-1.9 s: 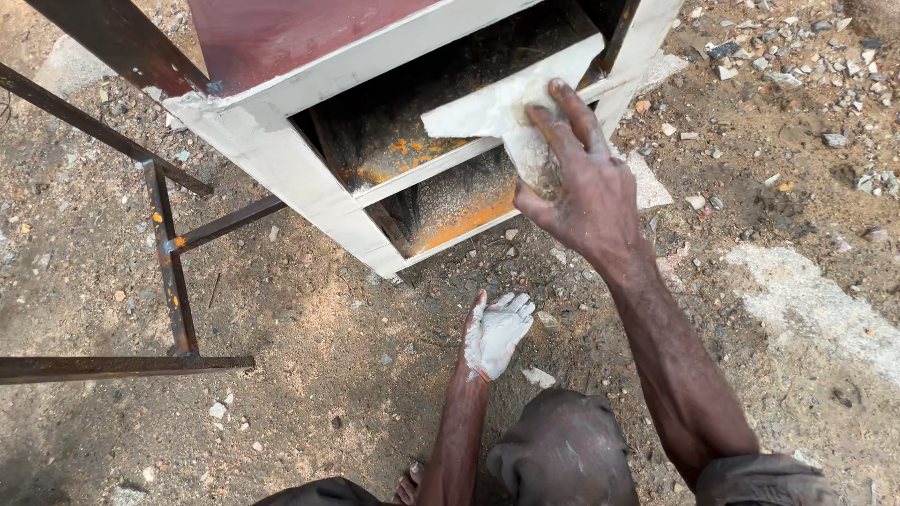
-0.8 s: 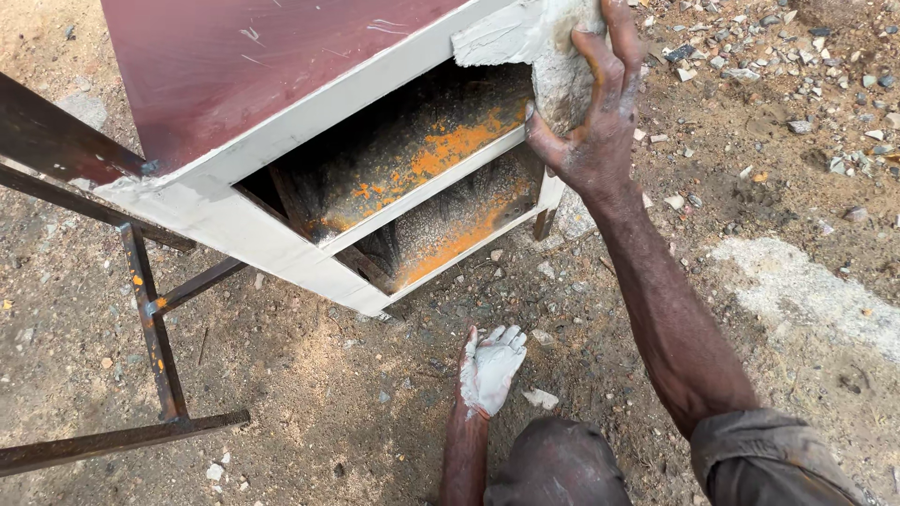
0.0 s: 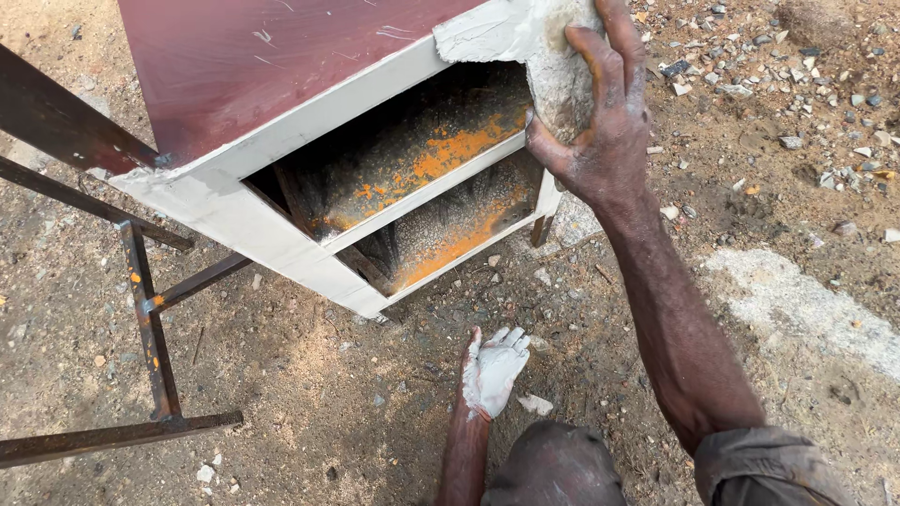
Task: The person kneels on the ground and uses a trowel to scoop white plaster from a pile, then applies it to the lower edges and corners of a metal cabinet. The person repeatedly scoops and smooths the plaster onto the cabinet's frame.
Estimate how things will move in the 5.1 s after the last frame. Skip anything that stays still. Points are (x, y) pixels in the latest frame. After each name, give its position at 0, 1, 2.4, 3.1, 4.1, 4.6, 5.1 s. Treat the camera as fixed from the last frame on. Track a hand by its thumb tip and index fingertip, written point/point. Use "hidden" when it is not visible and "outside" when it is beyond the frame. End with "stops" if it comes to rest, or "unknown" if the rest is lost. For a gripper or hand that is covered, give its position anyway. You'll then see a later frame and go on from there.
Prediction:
T-shaped putty scraper: (548, 42) (553, 105) (381, 217) (687, 58) hidden hidden (579, 323)
lump of white putty: (494, 375) (493, 362) (464, 343) (472, 333) (469, 352) (457, 355) (492, 328)
left hand: (473, 329)/(508, 326) (472, 313)/(502, 305) (406, 320)/(452, 278) (413, 306)/(463, 263) (416, 324)/(468, 291) (408, 323)/(462, 292) (453, 300)/(511, 273)
right hand: (539, 121)/(576, 47) (562, 171)/(581, 90) (456, 261)/(393, 208) (659, 156)/(654, 85) unknown

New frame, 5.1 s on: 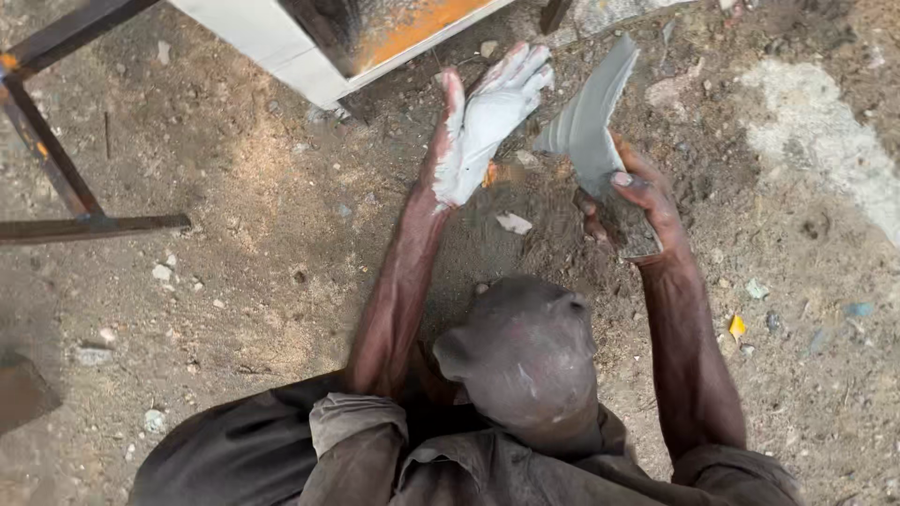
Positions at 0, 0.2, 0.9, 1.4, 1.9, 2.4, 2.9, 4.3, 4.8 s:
T-shaped putty scraper: (593, 129) (563, 127) (471, 117) (487, 168) (494, 133) (398, 3) (387, 18) (393, 12) outside
lump of white putty: (488, 126) (518, 124) (453, 141) (402, 153) (398, 178) (415, 226) (424, 230) (435, 227) (438, 229)
left hand: (442, 80)/(521, 52) (476, 75)/(546, 56) (380, 99)/(447, 73) (336, 134)/(396, 87) (339, 137)/(406, 118) (374, 186)/(417, 173) (389, 190)/(430, 180) (400, 186)/(441, 177) (405, 188)/(447, 180)
right hand: (617, 181)/(593, 137) (591, 171)/(559, 130) (496, 190)/(479, 113) (514, 218)/(495, 155) (509, 191)/(498, 141) (407, 68)/outside (398, 76)/(412, 15) (405, 76)/(413, 9) (429, 46)/outside

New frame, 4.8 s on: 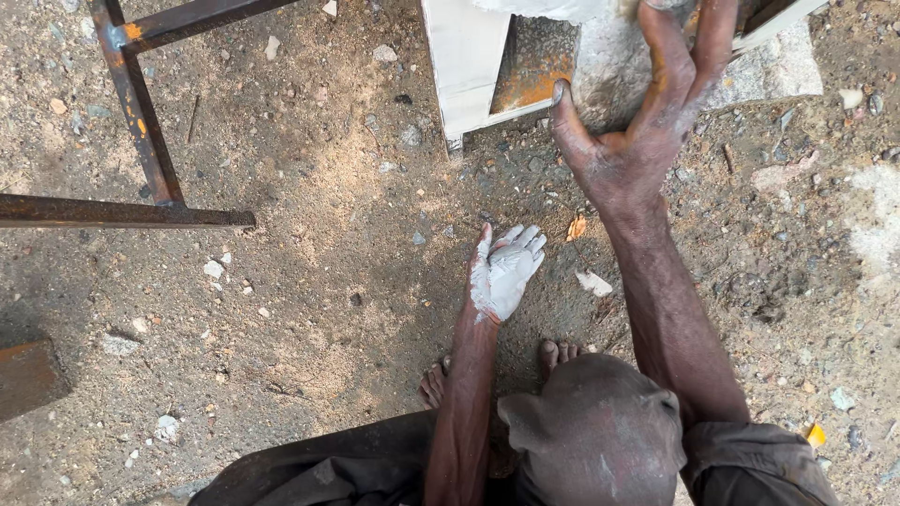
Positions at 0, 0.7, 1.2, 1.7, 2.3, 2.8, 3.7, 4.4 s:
T-shaped putty scraper: (610, 35) (603, 35) (636, 59) (597, 45) (648, 199) (770, 105) (702, 173) (615, 257)
lump of white putty: (508, 274) (511, 271) (519, 269) (516, 269) (547, 224) (526, 214) (507, 233) (573, 176)
left hand: (484, 227)/(523, 226) (487, 223)/(527, 223) (496, 223)/(535, 222) (493, 222)/(531, 221) (476, 180)/(557, 136) (452, 188)/(516, 134) (431, 200)/(508, 141) (536, 115)/(597, 120)
right hand: (578, 101)/(653, 26) (572, 112)/(643, 40) (587, 130)/(660, 69) (565, 124)/(623, 41) (643, 293)/(627, 212) (764, 211)/(772, 103) (752, 254)/(674, 183) (650, 300)/(619, 247)

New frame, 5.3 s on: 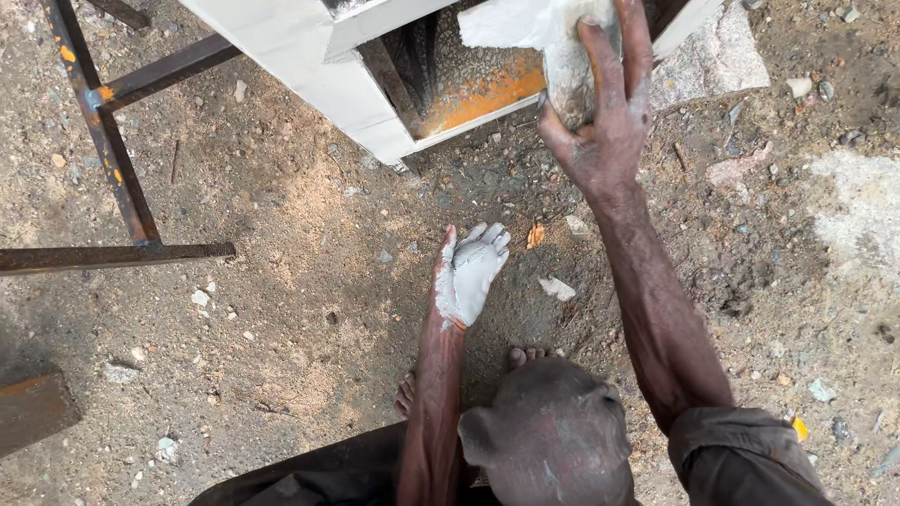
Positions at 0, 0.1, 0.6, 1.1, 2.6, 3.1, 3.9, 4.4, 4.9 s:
T-shaped putty scraper: (565, 34) (603, 39) (603, 22) (573, 47) (693, 10) outside outside outside (635, 15)
lump of white putty: (474, 274) (478, 270) (482, 272) (490, 272) (494, 277) (489, 284) (494, 287) (501, 282) (505, 279)
left hand: (448, 228)/(484, 224) (453, 226)/(490, 221) (460, 227)/(495, 224) (469, 225)/(505, 223) (474, 233)/(507, 232) (471, 240)/(503, 238) (477, 241)/(509, 242) (483, 234)/(516, 237) (489, 233)/(522, 235)
right hand: (562, 92)/(611, 27) (573, 102)/(625, 36) (576, 87)/outside (568, 125)/(596, 39) (647, 62)/outside (630, 54)/outside (639, 33)/outside (612, 57)/outside (609, 89)/(668, 6)

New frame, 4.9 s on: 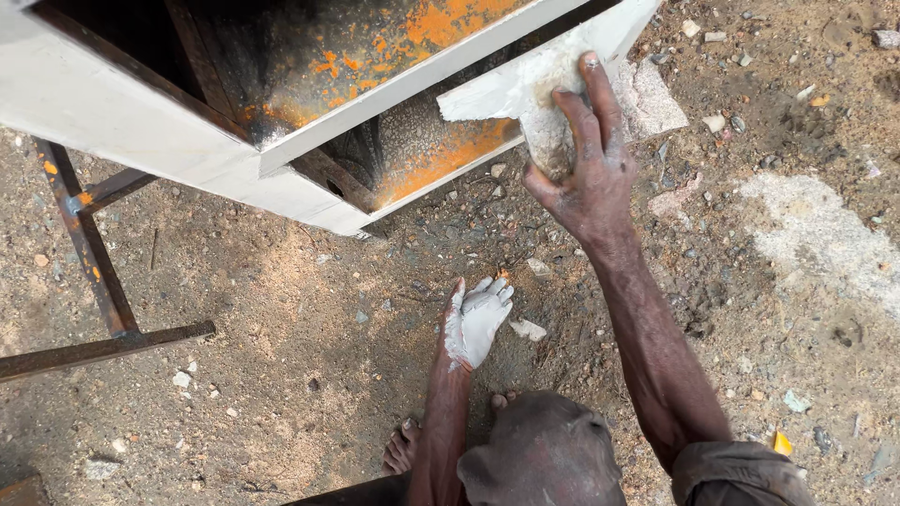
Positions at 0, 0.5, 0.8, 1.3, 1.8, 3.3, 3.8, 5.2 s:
T-shaped putty scraper: (541, 90) (544, 61) (529, 94) (596, 223) (538, 259) (661, 92) (587, 258) (533, 285)
lump of white putty: (480, 323) (478, 324) (482, 322) (468, 280) (420, 277) (478, 301) (449, 291) (527, 275)
left hand: (458, 282)/(491, 279) (456, 281)/(490, 279) (459, 278)/(491, 274) (400, 244)/(467, 197) (353, 274)/(404, 213) (428, 265)/(474, 241) (385, 257)/(453, 215) (376, 264)/(429, 238)
right hand: (535, 149)/(565, 83) (521, 132)/(564, 70) (525, 153)/(557, 87) (611, 301)/(579, 227) (564, 312)/(545, 251) (651, 130)/(670, 75) (603, 296)/(572, 258) (582, 330)/(521, 299)

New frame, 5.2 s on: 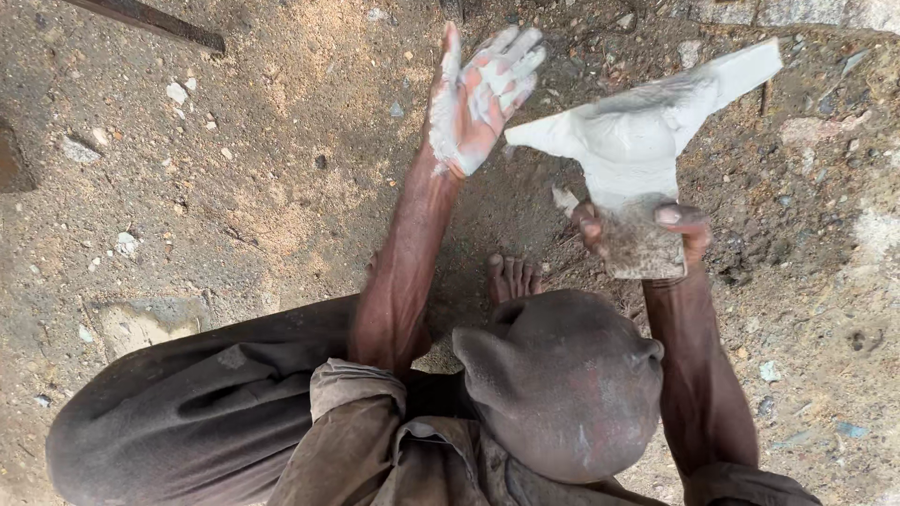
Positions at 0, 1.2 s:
T-shaped putty scraper: (633, 148) (545, 149)
lump of white putty: (633, 132) (429, 126)
left hand: (451, 41)/(523, 42) (378, 69)/(444, 63)
right hand: (660, 221)/(605, 160) (553, 196)/(542, 151)

